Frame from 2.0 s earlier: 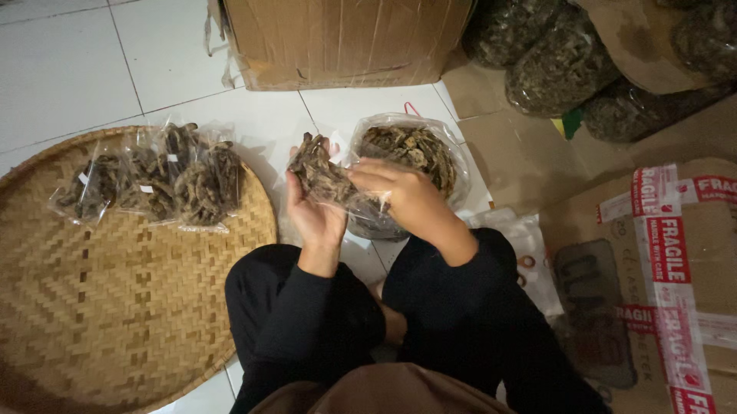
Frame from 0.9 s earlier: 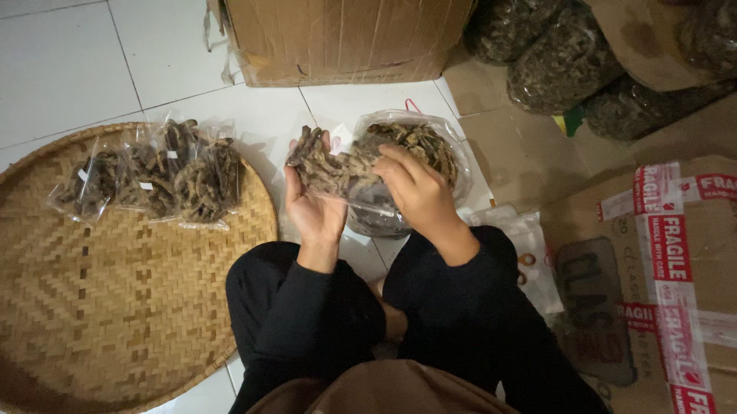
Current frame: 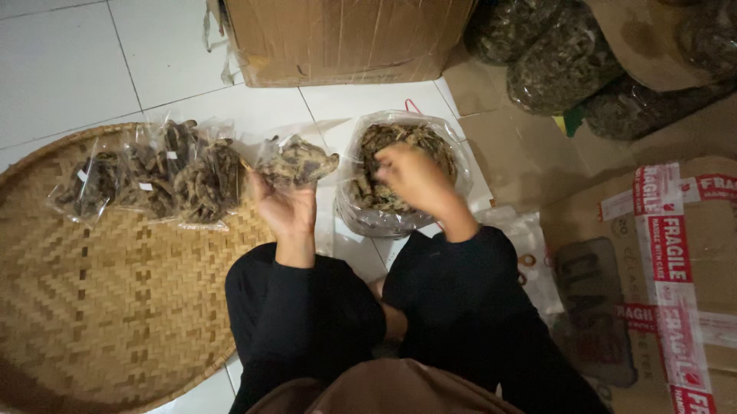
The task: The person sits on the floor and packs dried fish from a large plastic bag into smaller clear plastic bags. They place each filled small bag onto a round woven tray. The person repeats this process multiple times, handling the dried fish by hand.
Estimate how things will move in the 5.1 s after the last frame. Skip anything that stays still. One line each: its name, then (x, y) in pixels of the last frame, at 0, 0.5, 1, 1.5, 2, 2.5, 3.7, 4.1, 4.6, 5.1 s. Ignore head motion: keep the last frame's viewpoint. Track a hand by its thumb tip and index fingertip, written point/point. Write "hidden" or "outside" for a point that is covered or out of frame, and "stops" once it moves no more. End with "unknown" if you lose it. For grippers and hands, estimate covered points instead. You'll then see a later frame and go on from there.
small clear plastic bag of dried fish: (295, 162) (303, 165) (303, 164) (310, 167) (299, 165) (334, 169) (313, 161) (326, 171) (262, 171) (88, 192)
curved dried fish piece: hidden hidden (404, 163) (340, 144) (326, 147) hidden hidden hidden hidden hidden
pale dried fish piece: hidden hidden hidden hidden (397, 157) (353, 167) hidden hidden hidden hidden
small dried fish piece: hidden hidden hidden hidden hidden hidden (404, 186) (348, 162) hidden hidden
left hand: (252, 169)/(265, 142) (263, 171)/(278, 145) (266, 172)/(278, 145) (274, 166)/(296, 136) (260, 171)/(274, 143) (305, 172)/(328, 150) (272, 168)/(296, 140) (283, 169)/(318, 142) (241, 175)/(259, 148) (103, 213)/(106, 191)
right hand: (379, 176)/(378, 160) (375, 187)/(370, 186) (412, 178)/(412, 172) (391, 176)/(372, 167) (414, 178)/(406, 163) (369, 191)/(370, 177) (408, 192)/(407, 178) (386, 196)/(368, 178) (377, 192)/(371, 174) (444, 211)/(443, 201)

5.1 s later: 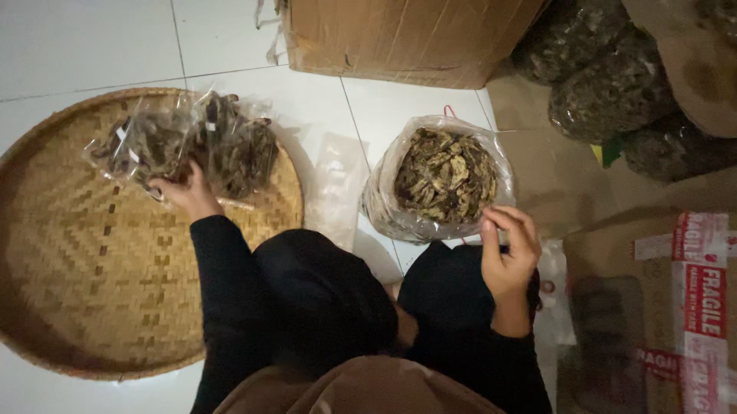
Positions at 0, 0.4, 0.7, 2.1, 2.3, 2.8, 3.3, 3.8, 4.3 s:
small clear plastic bag of dried fish: (161, 149) (179, 161) (179, 171) stops
small clear plastic bag with white label: hidden hidden hidden (335, 198) (335, 298) (300, 318) (304, 317) (305, 324) (352, 344)
left hand: (146, 171)/(150, 150) (165, 177)/(189, 162) (208, 148)/(185, 156) (330, 176)/(313, 191) (327, 292)/(323, 304) (293, 326)/(282, 302) (297, 328)/(290, 301) (299, 331)/(288, 301) (343, 331)/(343, 306)
right hand: (488, 222)/(490, 211) (506, 236)/(506, 225) (501, 240)/(502, 230) (424, 267)/(423, 261) (363, 257)/(358, 247) (317, 263)/(312, 257) (320, 263)/(311, 257) (325, 265)/(314, 263) (356, 309)/(361, 301)

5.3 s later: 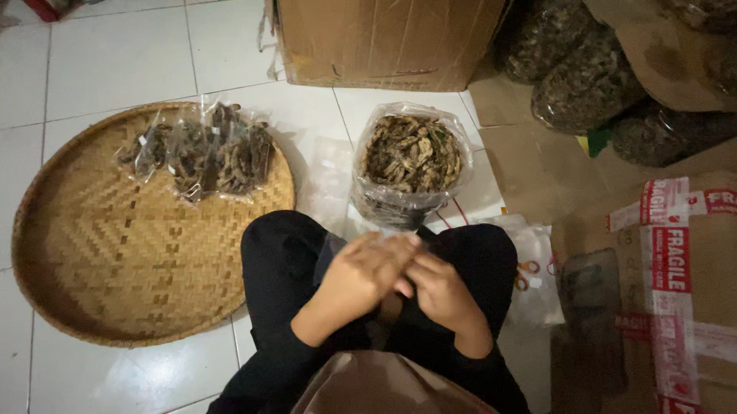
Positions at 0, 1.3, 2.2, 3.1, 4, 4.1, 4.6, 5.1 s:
small clear plastic bag with white label: (368, 259) (347, 108) (352, 112) (363, 124) (346, 133) (341, 134) (343, 138) (356, 126)
curled dried fish piece: hidden hidden (413, 107) (350, 114) (339, 135) (331, 133) (332, 138) (344, 135)
pale dried fish piece: hidden hidden hidden hidden hidden hidden (445, 117) (362, 119)
left hand: (404, 284)/(412, 241) (316, 81)/(307, 70) (299, 100)/(332, 97) (331, 102)/(340, 88) (309, 123)/(316, 104) (303, 120)/(308, 104) (303, 132)/(311, 108) (323, 116)/(334, 100)
right hand: (405, 277)/(399, 268) (433, 147)/(422, 127) (413, 114)/(416, 102) (385, 153)/(353, 130) (419, 131)/(386, 112) (442, 110)/(430, 90) (442, 124)/(455, 112) (379, 151)/(374, 133)

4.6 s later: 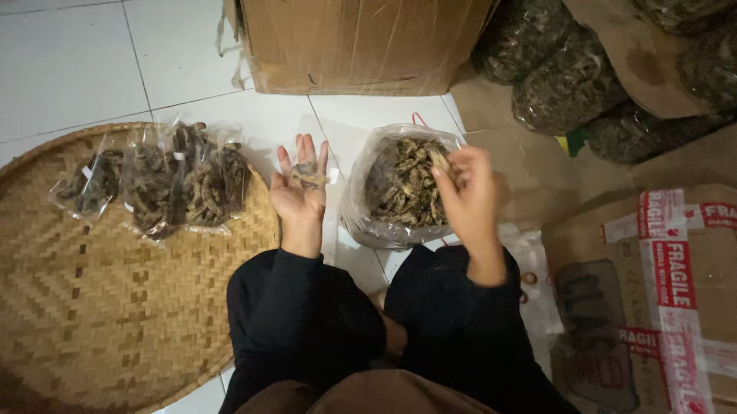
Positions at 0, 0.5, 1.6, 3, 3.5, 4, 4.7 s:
small clear plastic bag with white label: (320, 175) (340, 178) (339, 173) (319, 165) (320, 166) (336, 170) (348, 170)
curled dried fish piece: (307, 176) (324, 180) (327, 172) (306, 167) (307, 169) (320, 171) hidden
pale dried fish piece: (440, 161) (351, 180) (336, 157) (308, 153) (310, 155) (323, 157) hidden
brown dried fish piece: hidden hidden hidden hidden (417, 166) (387, 168) (355, 147)
left hand: (273, 173)/(279, 145) (297, 163)/(308, 141) (304, 159)/(311, 137) (274, 162)/(285, 144) (274, 164)/(286, 148) (291, 164)/(298, 148) (297, 155)/(302, 127)
right hand: (437, 169)/(451, 155) (373, 214)/(366, 195) (372, 210)/(340, 187) (428, 184)/(427, 163) (433, 165)/(432, 153) (400, 189)/(405, 182) (402, 198)/(375, 174)

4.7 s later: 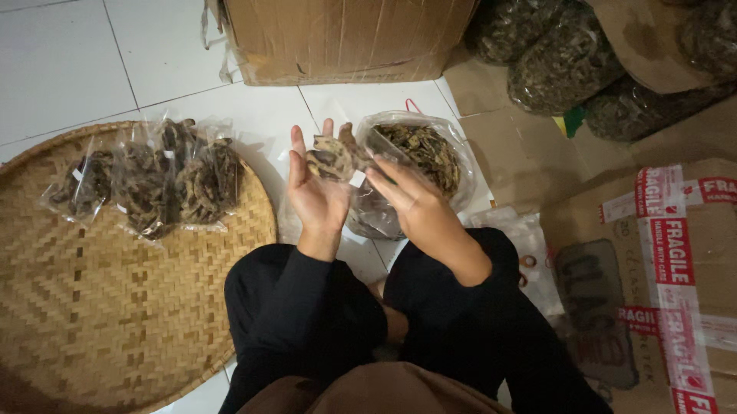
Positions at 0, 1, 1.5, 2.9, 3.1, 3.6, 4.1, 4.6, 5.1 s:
small clear plastic bag with white label: (343, 167) (351, 168) (304, 156) (334, 159) (340, 165) (337, 163) (339, 159) (343, 156) (343, 154)
brown dried fish piece: (350, 143) (346, 139) (304, 132) (335, 134) hidden hidden hidden hidden hidden
long thick dried fish piece: hidden hidden hidden (389, 156) (380, 152) (383, 152) (369, 138) (354, 130) (352, 124)
left hand: (291, 152)/(296, 124) (308, 153)/(309, 127) (262, 152)/(281, 135) (285, 150)/(282, 123) (295, 152)/(296, 127) (293, 154)/(294, 129) (292, 152)/(295, 125) (294, 149)/(295, 118) (293, 152)/(291, 120)
right hand: (399, 194)/(370, 171) (384, 181)/(370, 150) (393, 155)/(375, 148) (403, 202)/(397, 191) (399, 201)/(389, 186) (396, 198)/(390, 184) (396, 196)/(374, 177) (399, 192)/(372, 172) (400, 176)/(382, 159)

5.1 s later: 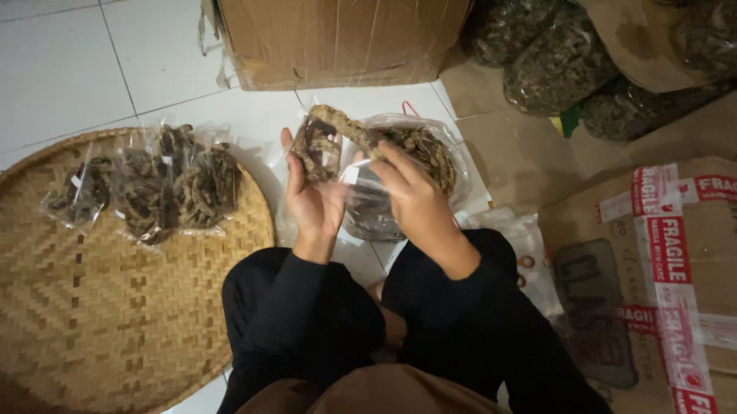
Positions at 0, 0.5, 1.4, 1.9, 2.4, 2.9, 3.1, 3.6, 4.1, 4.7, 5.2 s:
small clear plastic bag with white label: (337, 158) (326, 154) (314, 147) (336, 161) (309, 149) (304, 148) (305, 147) (304, 147) (306, 152) (338, 159) (342, 155)
long thick dried fish piece: (346, 128) (326, 129) (313, 127) (338, 140) (309, 132) (300, 132) (300, 131) (299, 132) (301, 134) (327, 139) (329, 136)
small dark dried fish piece: hidden hidden (404, 139) (370, 163) hidden hidden hidden hidden hidden hidden hidden
bunch of dried fish strips: hidden hidden hidden hidden hidden hidden hidden (375, 198) (401, 168) (393, 147) (385, 131)
left hand: (288, 157)/(286, 126) (277, 158)/(284, 129) (256, 157)/(276, 131) (286, 158)/(304, 137) (252, 155)/(276, 134) (248, 159)/(272, 134) (246, 157)/(270, 133) (247, 158)/(273, 133) (249, 158)/(274, 133) (282, 160)/(308, 140) (294, 157)/(319, 138)
right hand: (395, 178)/(376, 162) (386, 161)/(373, 153) (419, 157)/(422, 140) (380, 179)/(374, 163) (396, 158)/(389, 150) (348, 200)/(345, 170) (364, 203)/(341, 189) (382, 218)/(360, 193) (416, 186)/(411, 157) (391, 182)/(398, 168) (396, 153)/(404, 147)

